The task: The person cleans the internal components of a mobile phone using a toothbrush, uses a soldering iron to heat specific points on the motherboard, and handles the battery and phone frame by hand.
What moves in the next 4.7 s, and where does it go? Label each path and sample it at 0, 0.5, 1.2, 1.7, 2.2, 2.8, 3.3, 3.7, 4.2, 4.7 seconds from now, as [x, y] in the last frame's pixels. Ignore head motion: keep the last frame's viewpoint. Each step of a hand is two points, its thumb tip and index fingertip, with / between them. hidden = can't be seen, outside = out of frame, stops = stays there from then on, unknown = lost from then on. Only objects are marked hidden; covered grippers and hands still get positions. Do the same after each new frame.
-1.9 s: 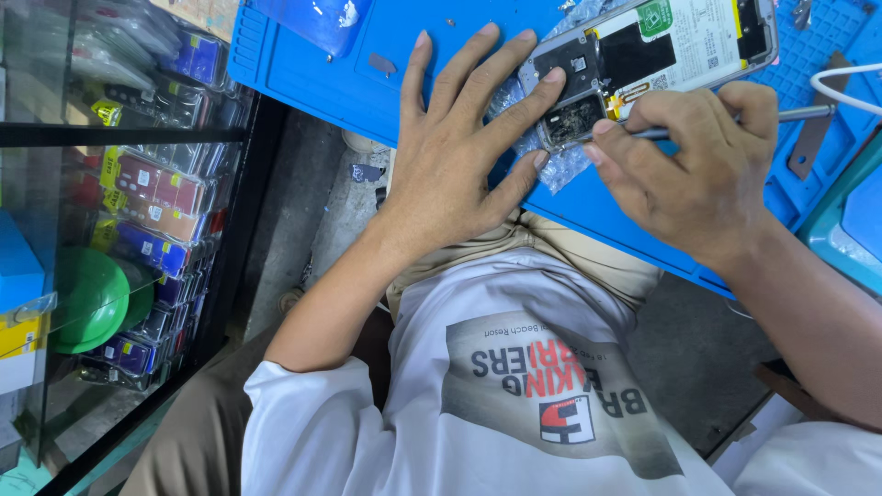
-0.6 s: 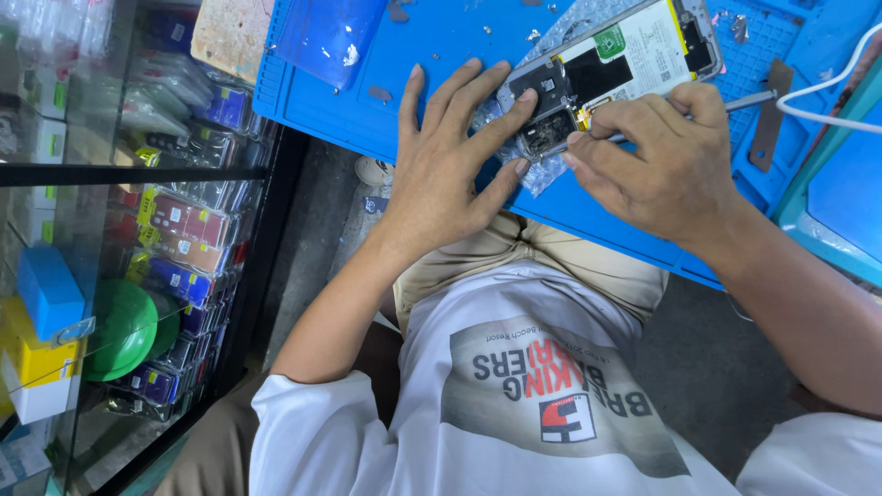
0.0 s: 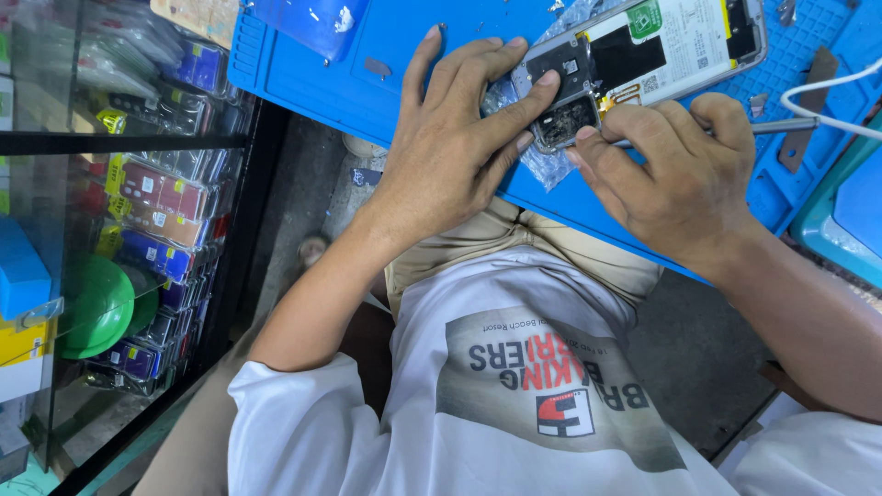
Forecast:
opened smartphone: [641, 63] [648, 59] [650, 38] [644, 43] [643, 47] [640, 49] [606, 46] [620, 36] [619, 51] [623, 53]
metal craft knife: [710, 132] [745, 118] [743, 103] [727, 108] [689, 138] [671, 144] [738, 105] [714, 134] stops
bubble wrap sheet: [586, 96] [586, 96] [586, 96] [586, 96] [586, 96] [586, 96] [607, 58] [622, 58] stops
left hand: [526, 143]/[554, 83] [535, 155]/[585, 111] [549, 154]/[589, 109] [473, 111]/[450, 93] [531, 151]/[548, 63] [533, 141]/[543, 66] [555, 162]/[531, 125] [562, 153]/[541, 114] [567, 154]/[543, 119] [570, 158]/[546, 123]
right hand: [577, 148]/[588, 146] [647, 133]/[651, 122] [625, 122]/[628, 102] [622, 123]/[632, 111] [579, 154]/[586, 143] [568, 161]/[578, 144] [639, 112]/[660, 117] [616, 154]/[628, 145] [617, 157]/[635, 156] [619, 166]/[639, 159]

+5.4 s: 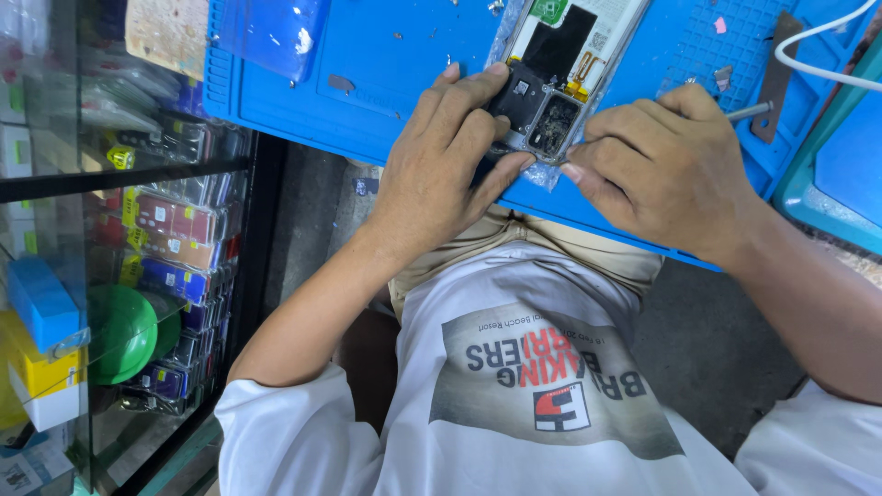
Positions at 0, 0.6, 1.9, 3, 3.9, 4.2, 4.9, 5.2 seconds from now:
opened smartphone: [565, 55] [584, 51] [534, 50] [535, 47] [527, 44] [527, 44] [529, 44] [523, 38]
metal craft knife: [664, 135] [833, 62] [806, 52] [805, 59] [794, 54] [799, 56] [796, 64] [809, 54]
bubble wrap sheet: [562, 69] [563, 69] [558, 55] [546, 52] stops
left hand: [528, 160]/[500, 130] [525, 145]/[614, 115] [532, 176]/[507, 58] [529, 170]/[504, 48] [528, 167]/[499, 45] [530, 165]/[500, 43] [535, 164]/[505, 45] [537, 160]/[497, 42]
right hand: [570, 172]/[585, 165] [689, 89]/[735, 63] [619, 136]/[626, 126] [619, 134]/[634, 129] [617, 134]/[634, 129] [623, 133]/[636, 121] [623, 140]/[637, 132] [641, 116]/[660, 95]

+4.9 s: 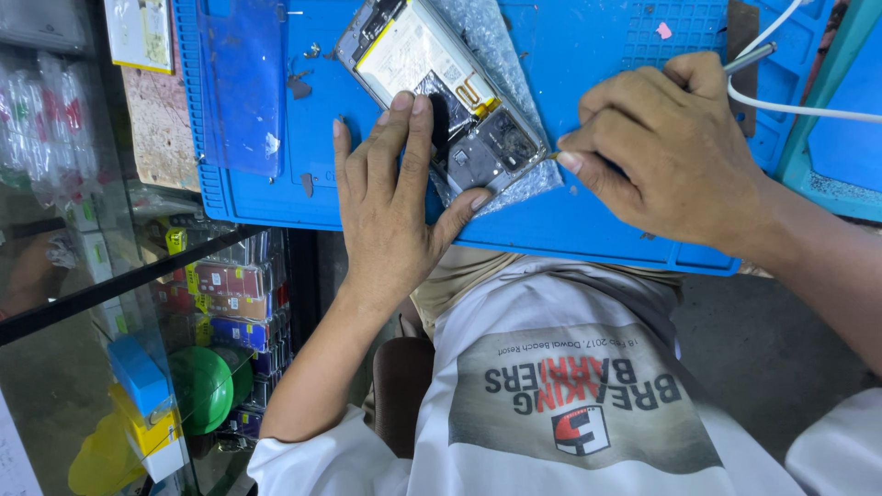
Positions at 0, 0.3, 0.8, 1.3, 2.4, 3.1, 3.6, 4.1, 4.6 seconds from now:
opened smartphone: [441, 99] [437, 93] [433, 94] [431, 103] [436, 97] [426, 109] stops
metal craft knife: [661, 102] [677, 87] outside stops
left hand: [489, 199]/[418, 106] [489, 196]/[409, 107] [485, 198]/[406, 108] [482, 202]/[399, 114] [492, 200]/[408, 114] [484, 207]/[399, 118] stops
right hand: [565, 163]/[576, 152] [576, 136]/[590, 112] [566, 172]/[542, 153] [546, 155]/[544, 143] [547, 160]/[549, 136] [551, 137]/[556, 119] [570, 143]/[574, 131] [560, 146]/[566, 128] [537, 167]/[552, 160]

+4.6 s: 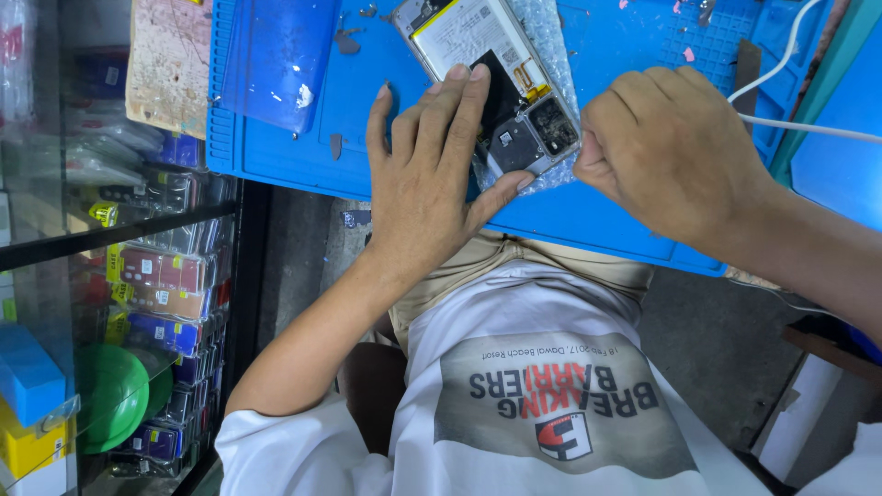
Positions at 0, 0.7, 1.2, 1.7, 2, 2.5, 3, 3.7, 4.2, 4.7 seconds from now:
opened smartphone: [487, 80] [494, 82] [517, 100] [505, 94] [525, 82] [519, 78] [529, 186] [555, 105] [547, 104] [561, 95]
slim metal scraping tool: hidden hidden outside outside outside outside outside [589, 37] [585, 36] [645, 69]
left hand: [530, 181]/[475, 75] [519, 190]/[429, 91] [343, 189]/[334, 191] [562, 174]/[442, 48] [574, 180]/[444, 25] [597, 165]/[507, 28] [651, 42]/outside [558, 182]/[502, 76] [558, 178]/[500, 78] [563, 168]/[505, 76]
right hand: [586, 148]/[606, 140] [633, 117]/[633, 48] [716, 56]/outside outside outside outside outside [606, 61]/[598, 36] [612, 74]/[592, 32] [664, 106]/[657, 71]

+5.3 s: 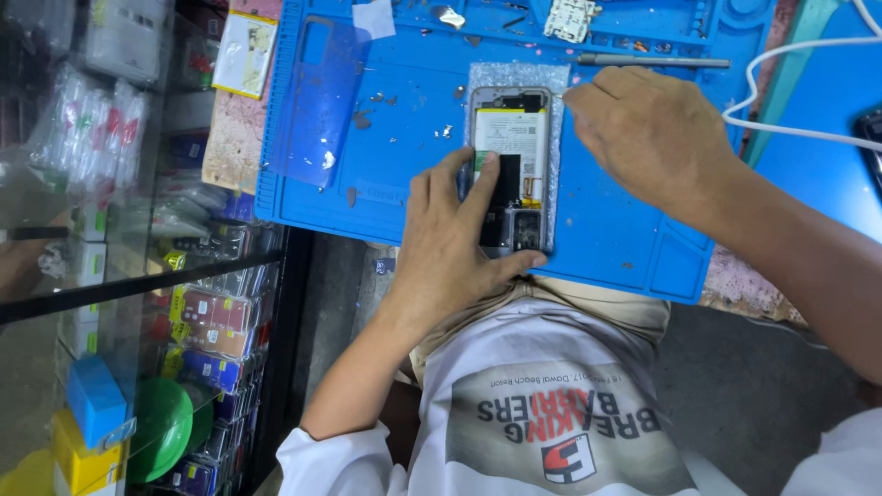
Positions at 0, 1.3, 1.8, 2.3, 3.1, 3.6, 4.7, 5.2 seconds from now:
opened smartphone: [509, 171] [497, 156] [488, 157] [489, 156] [475, 148] [483, 156] [507, 151] [505, 156]
slim metal scraping tool: hidden [574, 167] [449, 73] [434, 79] [443, 170] [459, 242] [570, 231] [502, 237]
left hand: [540, 265]/[488, 158] [541, 254]/[476, 148] [539, 249]/[464, 170] [525, 252]/[466, 175] [525, 251]/[380, 186] [515, 249]/[415, 174] [529, 245]/[473, 177] [519, 246]/[472, 177]
right hand: [579, 119]/[573, 105] [593, 179]/[590, 171] [484, 82]/[479, 78] [485, 90]/[473, 82] [488, 185]/[473, 165] [515, 266]/[492, 241] [606, 252]/[577, 235] [537, 263]/[517, 243]

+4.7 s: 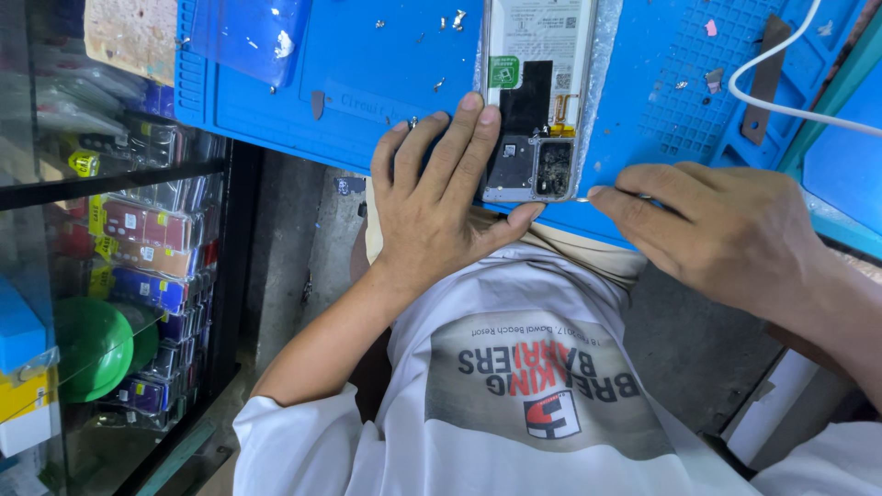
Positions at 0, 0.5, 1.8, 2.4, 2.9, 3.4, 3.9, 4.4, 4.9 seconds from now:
opened smartphone: [535, 83] [531, 88] [556, 127] [547, 94] [539, 109] [543, 101] [546, 108] [535, 119] [540, 98]
white and red toothbrush: hidden hidden outside hidden hidden [676, 73] [648, 60] [611, 18] [548, 120]
slim metal scraping tool: [613, 198] [531, 201] hidden outside stops
left hand: [541, 204]/[485, 113] [529, 203]/[483, 113] [517, 186]/[496, 111] [586, 179]/[557, 66] [560, 188]/[548, 84] [541, 192]/[545, 89] [542, 195]/[546, 92] [535, 235]/[501, 122] [533, 217]/[442, 147]
right hand: [629, 219]/[601, 197] [550, 226]/[530, 201] outside unknown

